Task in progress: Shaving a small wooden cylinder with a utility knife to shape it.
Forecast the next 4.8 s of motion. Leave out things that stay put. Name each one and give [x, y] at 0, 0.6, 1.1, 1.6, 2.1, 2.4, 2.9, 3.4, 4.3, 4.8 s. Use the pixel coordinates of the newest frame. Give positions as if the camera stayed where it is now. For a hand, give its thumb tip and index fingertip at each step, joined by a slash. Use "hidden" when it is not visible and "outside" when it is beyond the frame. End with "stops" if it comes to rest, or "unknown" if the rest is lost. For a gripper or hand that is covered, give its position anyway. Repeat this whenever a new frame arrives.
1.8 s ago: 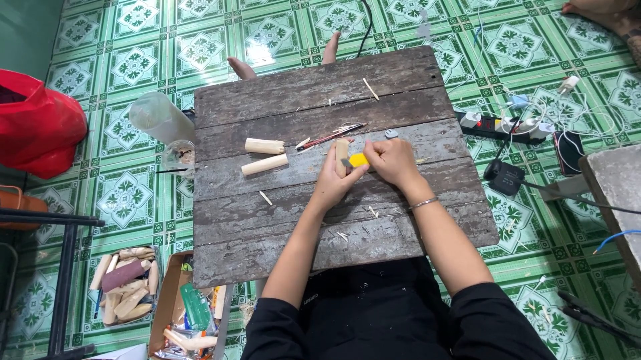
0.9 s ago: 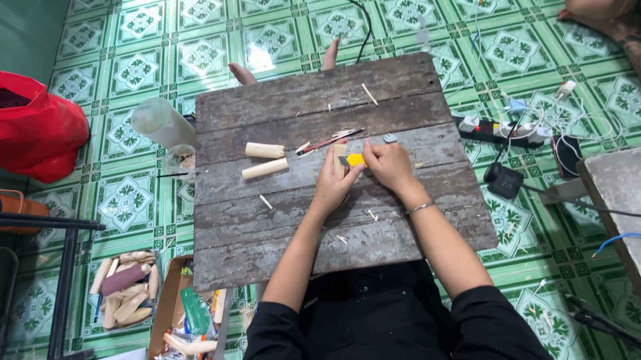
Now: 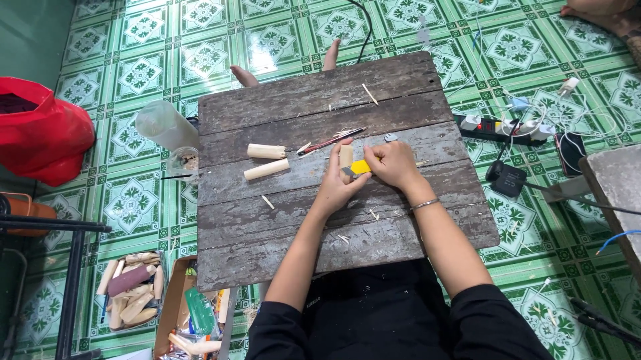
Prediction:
small wooden cylinder: [346, 160] [340, 162] [339, 160] [340, 159] [337, 161] [339, 160] [337, 159] [334, 160] [336, 159] [329, 157]
yellow utility knife: [362, 167] [357, 157] [358, 164] [358, 165] [357, 157] [358, 163] [356, 161] [363, 147] [357, 154] [359, 148]
left hand: [368, 177]/[348, 141] [362, 166]/[346, 142] [365, 172]/[342, 141] [367, 173]/[345, 141] [363, 166]/[344, 142] [365, 172]/[345, 144] [363, 168]/[344, 141] [364, 162]/[338, 140] [362, 162]/[349, 147] [353, 155]/[338, 141]
right hand: [366, 147]/[383, 168] [368, 142]/[375, 167] [367, 145]/[380, 166] [364, 147]/[380, 166] [367, 142]/[375, 166] [365, 146]/[378, 166] [366, 143]/[377, 165] [371, 133]/[379, 162] stops

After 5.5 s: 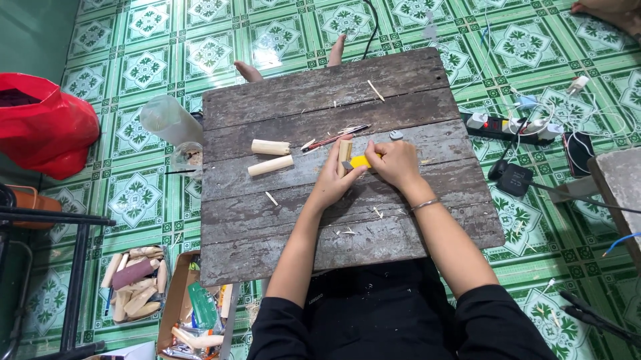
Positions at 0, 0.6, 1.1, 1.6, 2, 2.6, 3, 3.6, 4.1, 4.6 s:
small wooden cylinder: [345, 157] [342, 157] [338, 156] [345, 158] [344, 157] [332, 152] [334, 150] [336, 151] [337, 166] [341, 156]
yellow utility knife: [362, 161] [361, 155] [359, 148] [361, 157] [360, 153] [352, 192] [446, 330] [455, 326] [383, 176] [364, 111]
left hand: [366, 167]/[350, 134] [364, 163]/[351, 140] [358, 154]/[343, 136] [368, 165]/[356, 138] [365, 162]/[354, 141] [349, 149]/[332, 129] [351, 150]/[337, 129] [354, 151]/[338, 127] [334, 141]/[338, 131] [331, 144]/[339, 127]
right hand: [369, 144]/[382, 163] [372, 139]/[380, 161] [366, 135]/[377, 165] [370, 138]/[375, 166] [373, 137]/[375, 163] [362, 231]/[350, 197] [438, 350]/[426, 355] [454, 345]/[423, 348] [375, 186]/[373, 190] [350, 124]/[364, 112]

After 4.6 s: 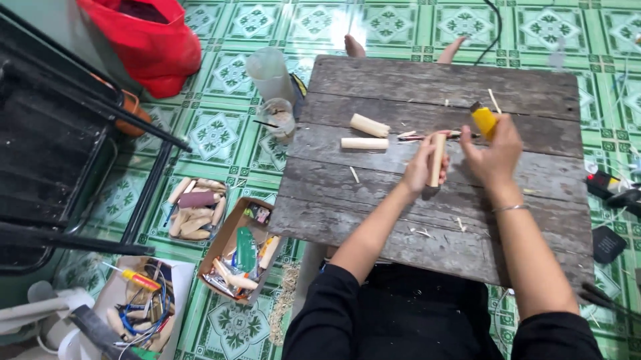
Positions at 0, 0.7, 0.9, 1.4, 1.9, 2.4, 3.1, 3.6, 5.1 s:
small wooden cylinder: [437, 160] [452, 214] [471, 212] [433, 164] [450, 160] [448, 158] stops
yellow utility knife: [486, 122] [567, 101] [559, 103] [466, 152] [453, 169] [455, 167] [475, 150] [460, 171] [458, 171]
left hand: [432, 144]/[446, 130] [464, 220]/[473, 227] [485, 217]/[501, 222] [420, 134]/[449, 135] [466, 184]/[464, 135] [462, 179]/[462, 144] [467, 164]/[462, 146] [466, 180]/[458, 129] [467, 178]/[456, 126]
right hand: [464, 130]/[485, 123] [572, 89]/[567, 89] [573, 88]/[563, 93] [476, 145]/[473, 167] [465, 157]/[472, 179] [468, 154]/[473, 178] [484, 142]/[477, 170] [472, 159]/[478, 179] [472, 158]/[479, 180]

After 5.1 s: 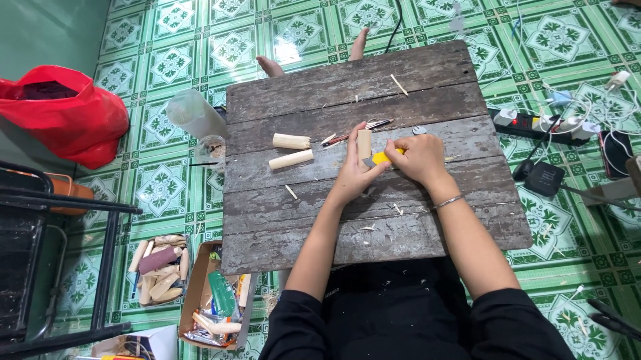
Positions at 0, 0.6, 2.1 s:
left hand: [386, 163]/[360, 120] [385, 159]/[365, 129] [384, 158]/[367, 138]

